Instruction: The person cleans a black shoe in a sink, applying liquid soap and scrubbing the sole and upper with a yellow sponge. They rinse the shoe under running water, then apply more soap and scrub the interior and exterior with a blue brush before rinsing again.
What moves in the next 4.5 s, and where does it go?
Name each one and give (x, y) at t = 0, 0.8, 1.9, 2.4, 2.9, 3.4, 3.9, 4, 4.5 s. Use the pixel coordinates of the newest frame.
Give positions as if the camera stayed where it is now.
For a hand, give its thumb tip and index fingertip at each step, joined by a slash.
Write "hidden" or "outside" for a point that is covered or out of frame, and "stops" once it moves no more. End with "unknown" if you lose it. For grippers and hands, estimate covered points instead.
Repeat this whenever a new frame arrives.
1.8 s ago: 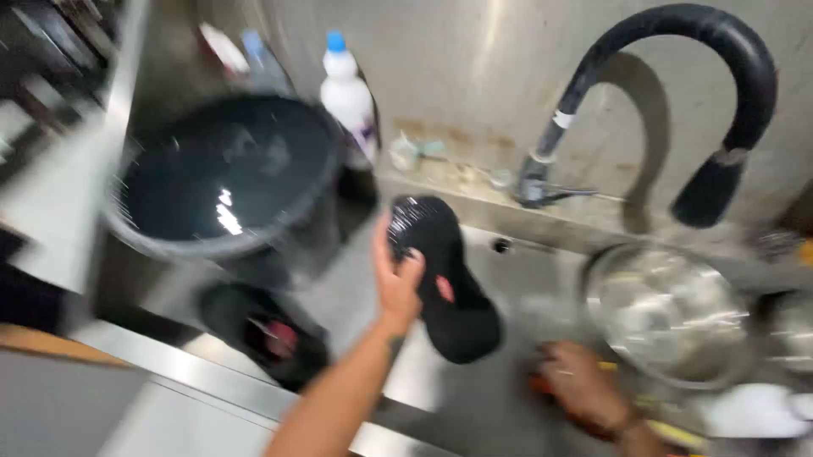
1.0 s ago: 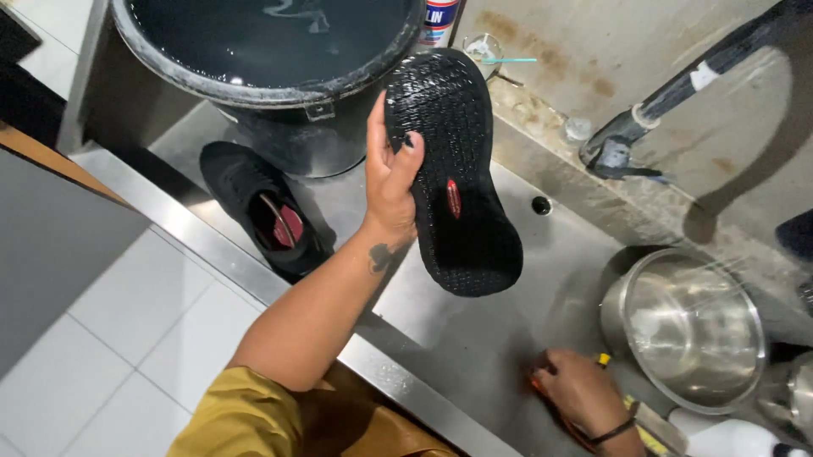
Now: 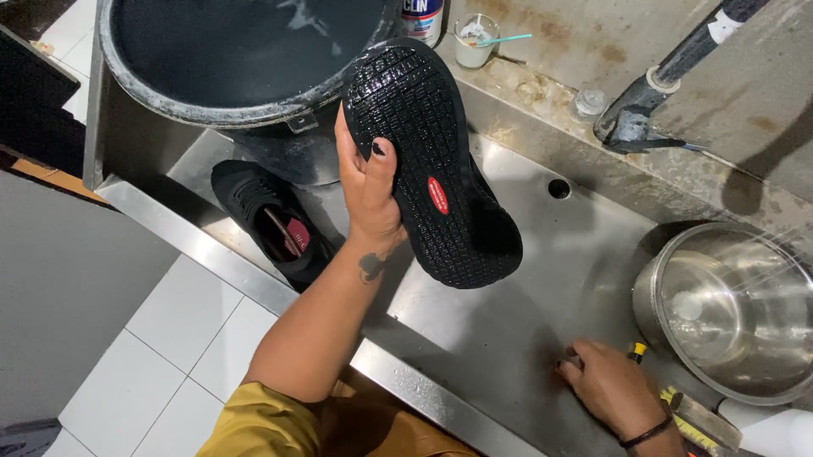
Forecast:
black sneaker: (432, 168) (441, 177) (523, 198) (521, 201) (515, 206) (513, 213) (504, 211) stops
orange and black brush: (567, 364) (566, 367) hidden hidden hidden hidden hidden hidden (622, 421)
left hand: (382, 139)/(348, 96) (399, 152)/(368, 98) (516, 205)/(432, 100) (517, 212)/(431, 107) (504, 213)/(426, 110) (483, 171)/(442, 106) (468, 171)/(432, 107) (467, 175)/(428, 107) (474, 199)/(424, 108)
right hand: (566, 367)/(577, 369) (572, 365)/(581, 368) (571, 235)/(556, 237) (571, 239)/(560, 241) (562, 246)/(564, 246) (637, 278)/(617, 269) (634, 251)/(605, 239) (601, 250)/(606, 237) (478, 334)/(477, 290)

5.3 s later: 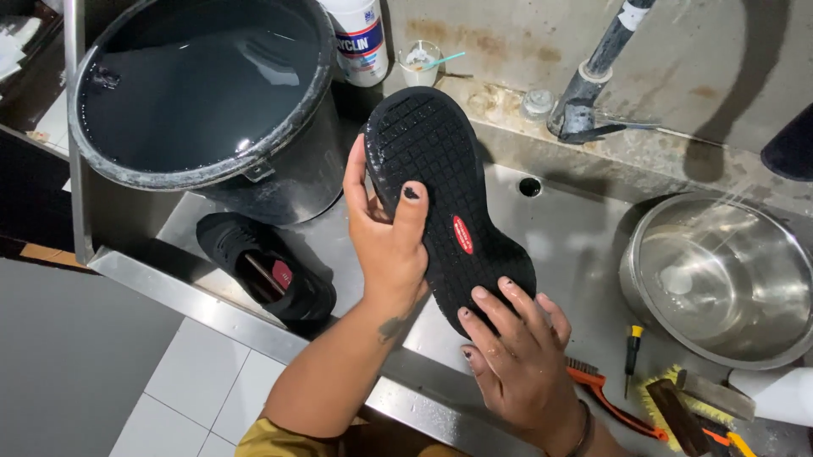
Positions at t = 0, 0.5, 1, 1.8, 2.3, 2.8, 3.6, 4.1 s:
black sneaker: (447, 213) (457, 206) (457, 195) (474, 205) (469, 209) (463, 200) (458, 181) (483, 225)
orange and black brush: (610, 400) (610, 400) (610, 400) (610, 400) (610, 400) (600, 377) (524, 346) (592, 375)
left hand: (414, 188)/(365, 142) (442, 214)/(378, 155) (474, 214)/(412, 151) (441, 198)/(400, 149) (413, 191)/(392, 146) (412, 173)/(384, 138) (481, 190)/(406, 145) (535, 278)/(563, 235)
right hand: (474, 349)/(461, 315) (462, 330)/(466, 282) (527, 362)/(539, 350) (479, 330)/(470, 296) (525, 365)/(535, 373) (611, 399)/(618, 399) (531, 369)/(530, 350) (603, 390)/(609, 381)

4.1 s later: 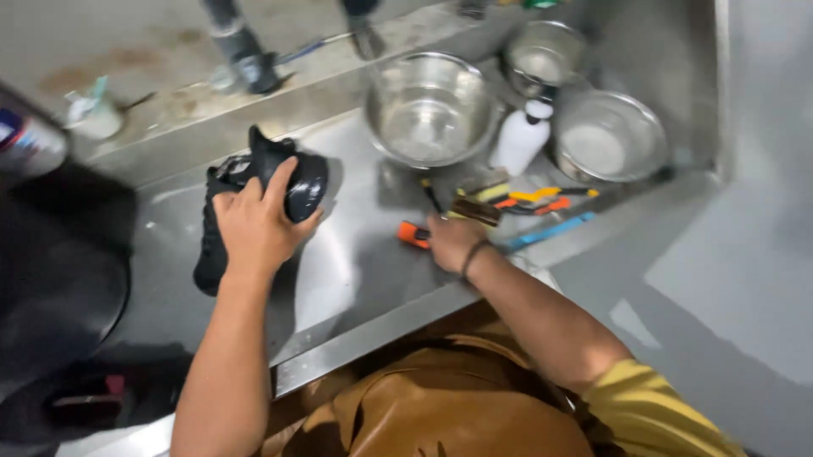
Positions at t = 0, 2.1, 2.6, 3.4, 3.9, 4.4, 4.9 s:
black sneaker: (258, 203) (307, 246) (307, 246) (307, 246) (321, 254) (310, 251) (326, 239)
orange and black brush: (426, 237) (443, 229) stops
white pump bottle: (522, 137) (522, 137) (522, 137) (537, 150) (568, 143) (441, 241) (384, 256)
right hand: (434, 240)/(436, 232) (468, 261)/(453, 261) (454, 228)/(447, 226) (535, 147)/(574, 103) (596, 119)/(647, 86) (427, 215)/(437, 150) (328, 232)/(305, 198)

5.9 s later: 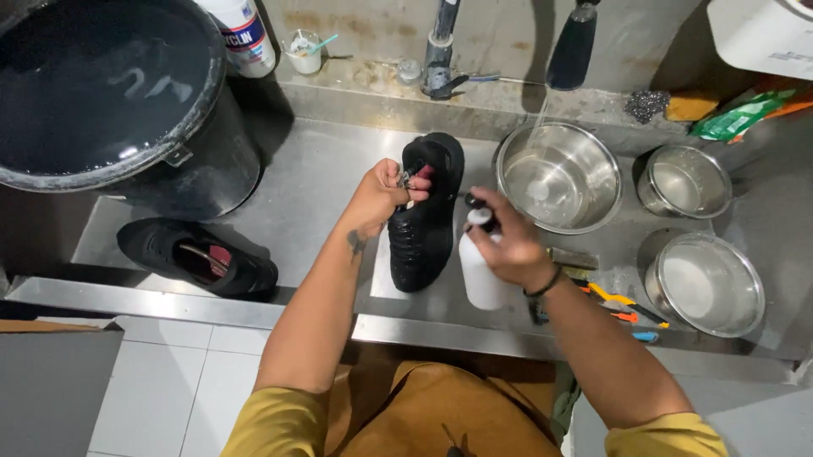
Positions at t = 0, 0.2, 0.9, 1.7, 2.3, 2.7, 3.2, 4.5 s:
black sneaker: (424, 216) (425, 212) (425, 206) (419, 234) (423, 226) (385, 212) (371, 224) (370, 221)
white pump bottle: (481, 260) (488, 259) (507, 278) (485, 258) (515, 250) (659, 231) (637, 243) (637, 243)
left hand: (412, 197)/(393, 178) (401, 204)/(391, 187) (408, 226)/(410, 228) (440, 286)/(431, 287) (436, 255)/(435, 257) (380, 177)/(368, 182) (361, 212)/(335, 198) (347, 228)/(347, 224)
right hand: (473, 226)/(475, 189) (476, 228)/(483, 187) (472, 236)/(456, 197) (444, 216)/(435, 177) (513, 204)/(512, 157) (683, 230)/(736, 196) (629, 248)/(629, 240) (592, 266)/(593, 241)

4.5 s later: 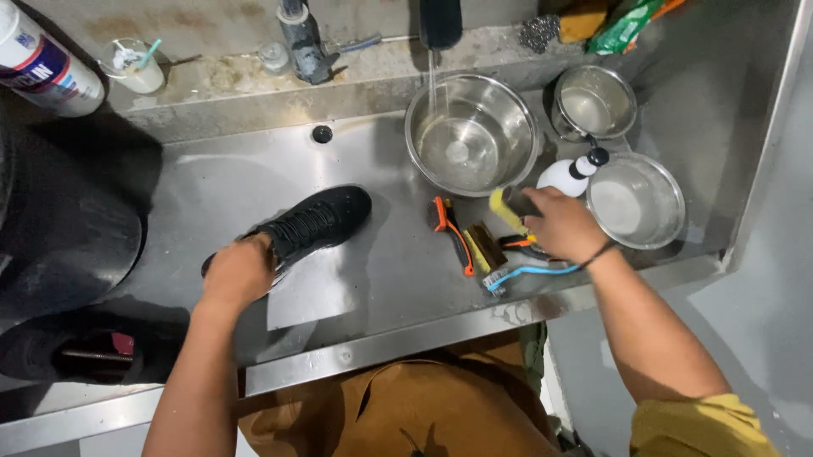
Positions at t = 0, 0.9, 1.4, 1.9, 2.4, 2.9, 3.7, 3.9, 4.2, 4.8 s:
black sneaker: (295, 234) (281, 222) (280, 225) (283, 224) (275, 224) (268, 232) (283, 223) (282, 223) (298, 243) (299, 246)
yellow-bristled wooden scrub brush: (512, 207) (407, 135) (284, 232) (326, 164) (304, 181) (284, 200) (324, 154) (409, 115) (444, 125) (298, 246)
left hand: (265, 258)/(265, 251) (280, 256)/(279, 253) (282, 255)/(280, 252) (283, 258)/(280, 254) (268, 251)/(270, 252) (268, 241)/(271, 243) (270, 251)/(272, 255) (271, 250)/(273, 250) (292, 266)/(295, 267) (305, 282)/(300, 283)
right hand: (529, 218)/(524, 191) (406, 147)/(402, 119) (287, 260)/(280, 236) (320, 173)/(318, 161) (303, 198)/(306, 184) (292, 208)/(284, 188) (314, 163)/(311, 148) (401, 136)/(405, 108) (443, 133)/(440, 129) (307, 264)/(293, 217)

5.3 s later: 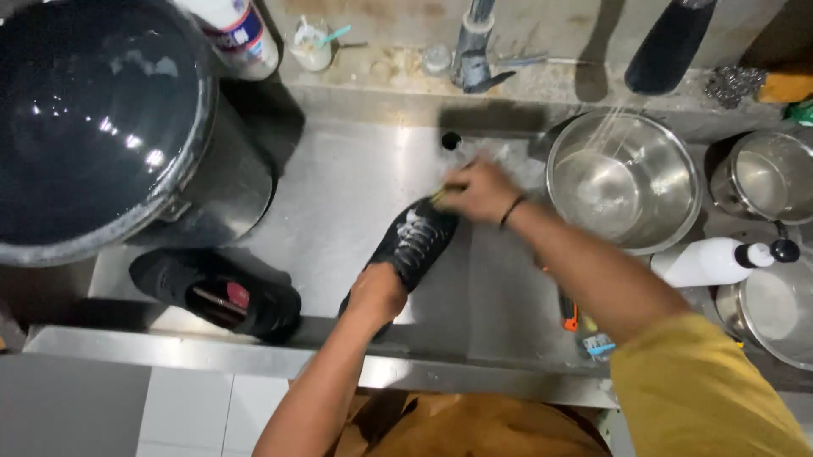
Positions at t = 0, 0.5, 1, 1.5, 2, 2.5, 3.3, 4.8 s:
black sneaker: (409, 251) (406, 259) (418, 256) (409, 258) (419, 250) (421, 240) (420, 243) (380, 210)
yellow-bristled wooden scrub brush: (450, 190) (450, 207) (582, 171) (415, 234) (458, 165) (418, 260) (453, 156) (528, 207)
left hand: (388, 288)/(387, 285) (391, 282)/(390, 288) (394, 264)/(396, 273) (396, 278)/(380, 265) (392, 261)/(389, 273) (395, 254)/(392, 267) (394, 251)/(393, 264) (373, 234)/(373, 247)
right hand: (440, 199)/(441, 186) (443, 214)/(449, 205) (574, 180)/(584, 160) (413, 274)/(420, 195) (453, 189)/(452, 165) (421, 297)/(405, 276) (449, 170)/(448, 155) (516, 236)/(518, 211)

